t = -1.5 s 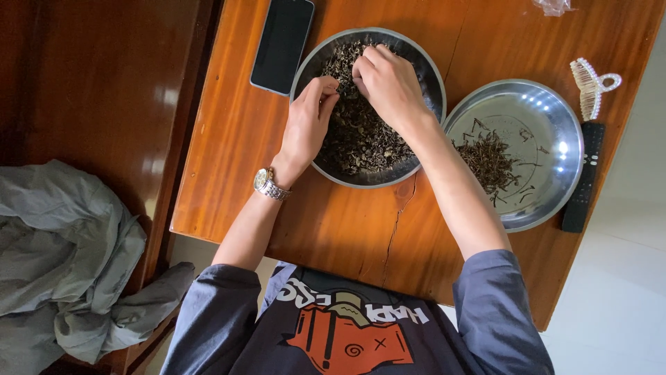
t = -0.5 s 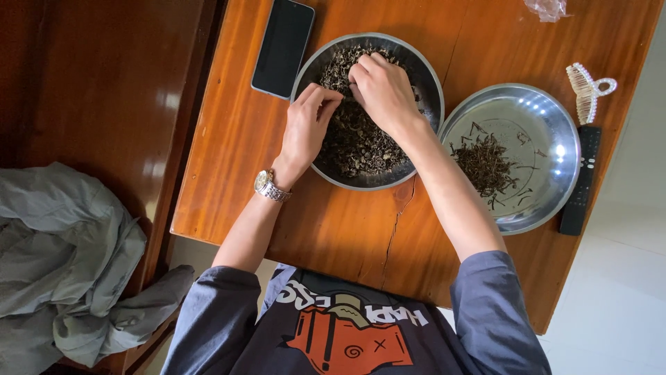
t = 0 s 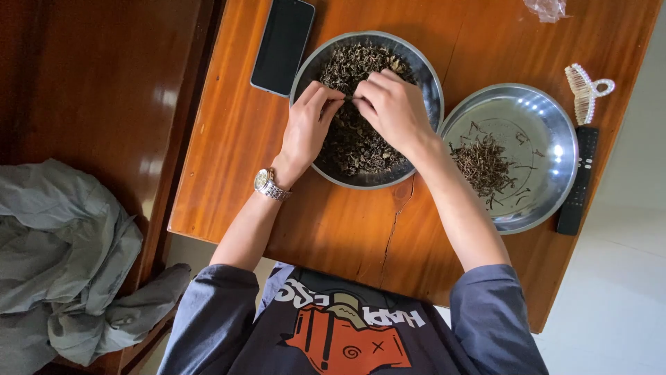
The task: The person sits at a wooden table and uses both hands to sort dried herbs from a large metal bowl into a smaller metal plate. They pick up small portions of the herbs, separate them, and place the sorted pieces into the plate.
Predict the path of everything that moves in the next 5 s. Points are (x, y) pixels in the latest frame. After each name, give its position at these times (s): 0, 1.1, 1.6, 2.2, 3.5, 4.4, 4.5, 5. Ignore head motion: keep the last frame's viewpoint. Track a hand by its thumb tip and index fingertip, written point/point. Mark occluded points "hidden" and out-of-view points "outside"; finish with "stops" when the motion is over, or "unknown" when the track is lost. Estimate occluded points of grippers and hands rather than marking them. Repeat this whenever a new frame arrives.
dried herb sprig: (350, 98) (452, 170) (495, 189) hidden hidden hidden hidden hidden
left hand: (340, 102)/(341, 97) (442, 171)/(443, 170) (483, 193)/(486, 182) (373, 107)/(379, 108) (361, 114)/(362, 113) (459, 181)/(454, 177) (458, 182)/(452, 178) (460, 183)/(464, 184)
right hand: (358, 100)/(359, 97) (455, 172)/(463, 176) (506, 195)/(511, 200) (498, 202)/(504, 208) (468, 185)/(471, 191) (464, 178)/(465, 180) (460, 181)/(463, 183) (467, 177)/(467, 179)

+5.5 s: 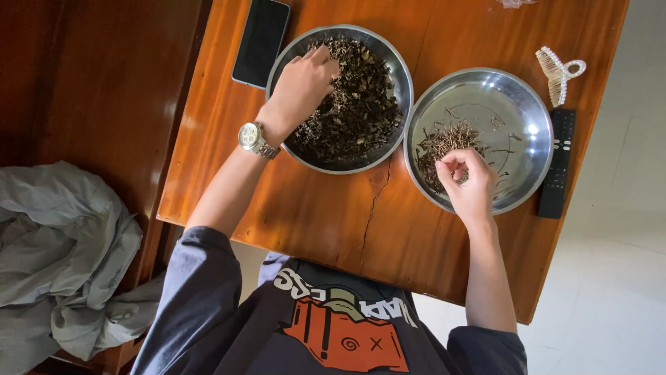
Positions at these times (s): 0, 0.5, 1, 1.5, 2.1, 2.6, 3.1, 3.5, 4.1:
left hand: (334, 87)/(335, 74) (330, 88)/(332, 83) (338, 98)/(335, 81) (327, 81)/(330, 87) (317, 96)/(333, 85) (312, 97)/(326, 84) (316, 85)/(333, 93) (343, 89)/(349, 96) (345, 90)/(346, 97)

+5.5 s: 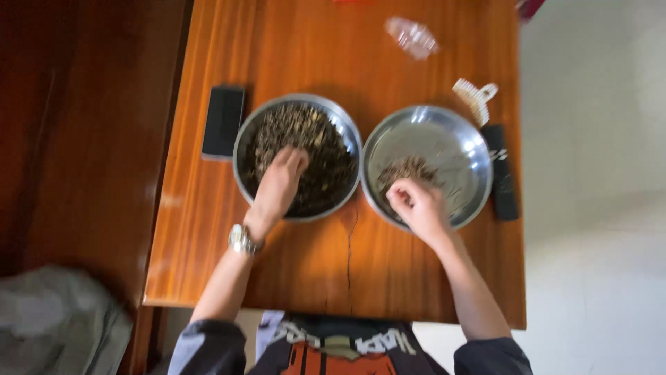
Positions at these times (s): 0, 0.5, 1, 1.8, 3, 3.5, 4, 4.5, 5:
dried herb sprig: hidden (310, 167) (308, 165) (305, 169) (309, 180) (309, 173) (310, 176) (349, 201) (402, 192)
left hand: (303, 157)/(295, 172) (308, 172)/(306, 173) (301, 170)/(301, 171) (302, 174)/(303, 175) (307, 183)/(309, 183) (303, 177)/(304, 176) (306, 178)/(307, 178) (342, 203)/(348, 202) (382, 196)/(395, 192)
right hand: (390, 191)/(390, 191) (319, 173)/(311, 164) (319, 167)/(315, 168) (315, 170)/(308, 171) (320, 154)/(317, 156) (312, 165)/(312, 169) (314, 179)/(312, 180) (354, 205)/(353, 205) (408, 202)/(411, 201)

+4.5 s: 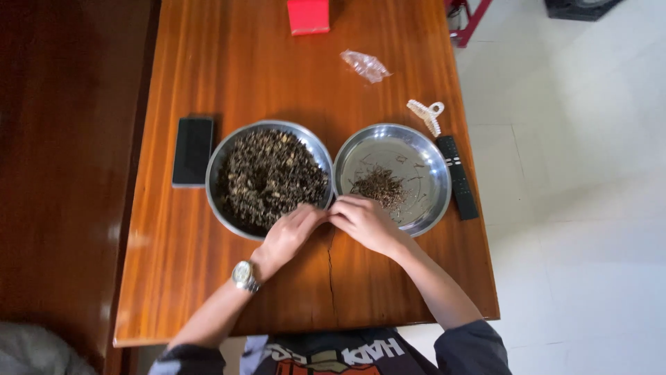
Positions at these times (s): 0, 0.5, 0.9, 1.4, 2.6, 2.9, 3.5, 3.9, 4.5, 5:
dried herb sprig: (328, 214) (376, 200) hidden hidden hidden hidden hidden hidden hidden hidden
dried herb sprig: hidden hidden hidden hidden hidden (265, 188) (266, 191) (269, 191) (274, 182) (338, 185)
left hand: (321, 216)/(327, 215) (358, 206)/(369, 201) (277, 171)/(290, 163) (252, 146)/(260, 142) (265, 186)/(260, 180) (264, 192)/(263, 187) (259, 194)/(260, 194) (259, 197)/(263, 197) (260, 190)/(258, 189) (260, 193)/(267, 190)
right hand: (332, 218)/(332, 218) (382, 209)/(385, 209) (381, 200)/(377, 199) (365, 200)/(365, 199) (299, 192)/(298, 188) (268, 190)/(267, 185) (270, 191)/(271, 187) (270, 191)/(273, 190) (275, 180)/(274, 183) (340, 175)/(338, 180)

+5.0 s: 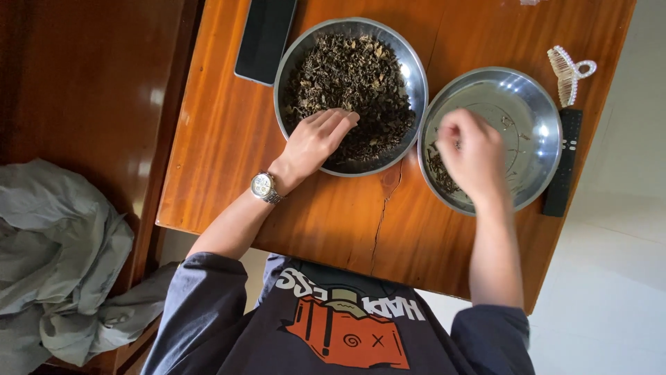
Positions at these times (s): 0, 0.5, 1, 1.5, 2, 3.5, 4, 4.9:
left hand: (349, 121)/(357, 118) (353, 117)/(343, 120) (334, 100)/(319, 111) (332, 100)/(318, 109) (331, 100)/(317, 109) (333, 95)/(332, 92) (329, 95)/(336, 97) (324, 99)/(329, 99)
right hand: (447, 126)/(442, 132) (455, 143)/(457, 139) (353, 79)/(357, 44) (355, 83)/(352, 58) (353, 73)/(353, 63) (373, 94)/(376, 95) (418, 113)/(424, 119) (478, 172)/(485, 182)

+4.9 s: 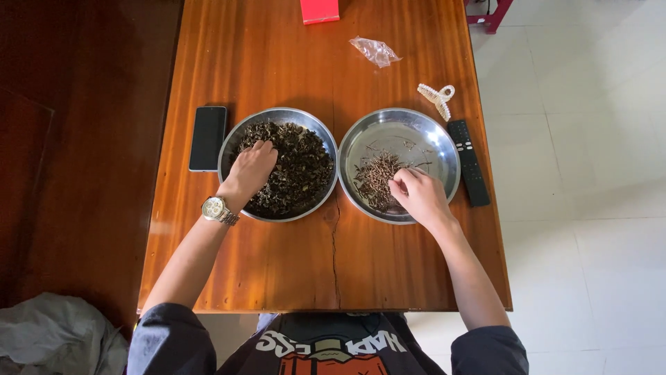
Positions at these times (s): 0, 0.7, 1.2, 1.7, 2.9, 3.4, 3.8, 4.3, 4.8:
dried herb sprig: hidden hidden hidden hidden hidden hidden (270, 152) (290, 155) (384, 182)
left hand: (265, 167)/(268, 166) (276, 155)/(264, 161) (267, 160)/(266, 152) (260, 161)/(271, 156) (269, 162)/(270, 152) (268, 155)/(267, 155) (270, 149)/(262, 156) (291, 152)/(289, 159) (381, 186)/(378, 186)

